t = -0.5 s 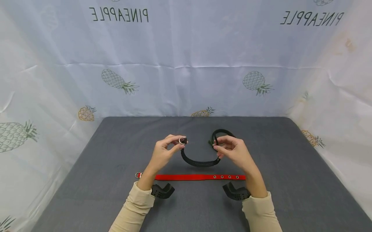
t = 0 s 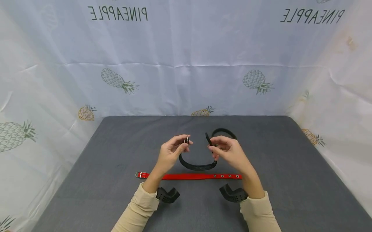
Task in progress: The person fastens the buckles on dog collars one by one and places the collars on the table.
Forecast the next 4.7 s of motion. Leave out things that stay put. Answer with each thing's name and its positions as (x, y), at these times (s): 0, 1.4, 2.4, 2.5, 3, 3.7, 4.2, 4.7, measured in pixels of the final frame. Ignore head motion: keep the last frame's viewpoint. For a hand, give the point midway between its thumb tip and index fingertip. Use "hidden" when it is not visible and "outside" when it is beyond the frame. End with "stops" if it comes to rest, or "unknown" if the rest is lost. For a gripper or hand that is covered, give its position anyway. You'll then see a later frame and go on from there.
left hand: (188, 142) (193, 144) (197, 148) (198, 149) (198, 149) (195, 144) stops
right hand: (210, 148) (203, 152) (200, 146) (199, 145) (197, 146) (200, 145) (200, 147) (199, 148)

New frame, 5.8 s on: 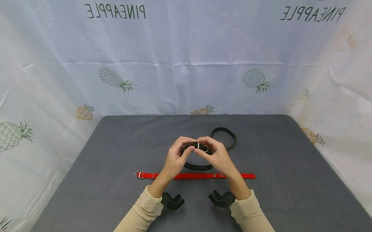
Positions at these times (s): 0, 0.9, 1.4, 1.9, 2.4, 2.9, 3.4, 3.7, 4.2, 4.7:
left hand: (195, 146) (185, 141) (183, 137) (195, 148) (194, 148) (196, 150) (197, 152) (196, 153) (196, 152) (195, 149)
right hand: (194, 148) (198, 148) (200, 147) (198, 146) (196, 146) (196, 146) (197, 149) (197, 149) (199, 148) (204, 146)

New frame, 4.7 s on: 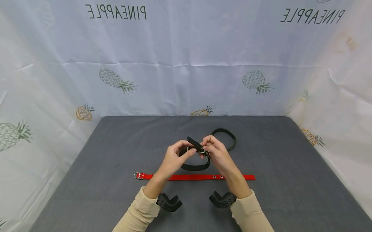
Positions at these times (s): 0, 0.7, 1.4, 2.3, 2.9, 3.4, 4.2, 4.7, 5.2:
black dog collar: (195, 168) (195, 165) (194, 164) (194, 160) (195, 162) (194, 162) (193, 160) (189, 155) (184, 137)
left hand: (196, 150) (195, 149) (196, 150) (196, 151) (195, 150) (193, 149) (187, 144) (178, 138) (158, 131)

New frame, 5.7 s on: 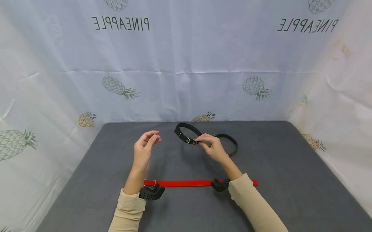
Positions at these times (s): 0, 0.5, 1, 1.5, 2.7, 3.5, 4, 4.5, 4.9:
black dog collar: (188, 133) (187, 136) (188, 140) stops
left hand: (156, 135) (156, 135) (157, 135) (159, 135) (159, 139) (152, 158) (149, 172) (150, 183) (150, 186)
right hand: (196, 144) (193, 144) (194, 147) (191, 150) (202, 149) (231, 164) (244, 174) (247, 182) (247, 185)

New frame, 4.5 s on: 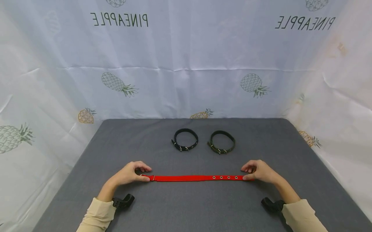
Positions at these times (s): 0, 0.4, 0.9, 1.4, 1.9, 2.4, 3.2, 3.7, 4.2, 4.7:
red dog collar: (195, 178) (196, 178) (196, 176) (197, 169) (198, 160) (198, 146) (198, 152) (199, 154) (200, 169) (201, 172)
left hand: (148, 178) (149, 181) (149, 179) (149, 170) (149, 155) (152, 145) (164, 139) (173, 138) (183, 143) (188, 141)
right hand: (243, 177) (243, 180) (244, 181) (246, 172) (248, 158) (246, 148) (233, 139) (222, 143) (212, 146) (209, 149)

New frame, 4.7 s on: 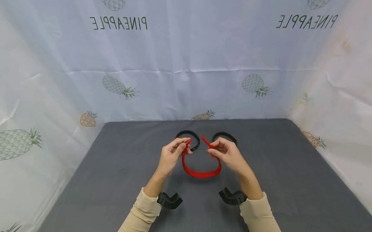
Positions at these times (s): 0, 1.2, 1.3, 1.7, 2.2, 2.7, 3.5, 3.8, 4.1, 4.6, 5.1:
red dog collar: (202, 175) (204, 166) (204, 166) (205, 171) (206, 176) (203, 172) (203, 169) (203, 169) (202, 168) (202, 167) (200, 165)
left hand: (188, 144) (196, 152) (196, 153) (199, 153) (198, 150) (196, 148) (199, 151) (199, 152) (198, 152) (198, 151) (191, 147)
right hand: (209, 152) (207, 156) (206, 156) (203, 156) (201, 150) (200, 148) (201, 152) stops

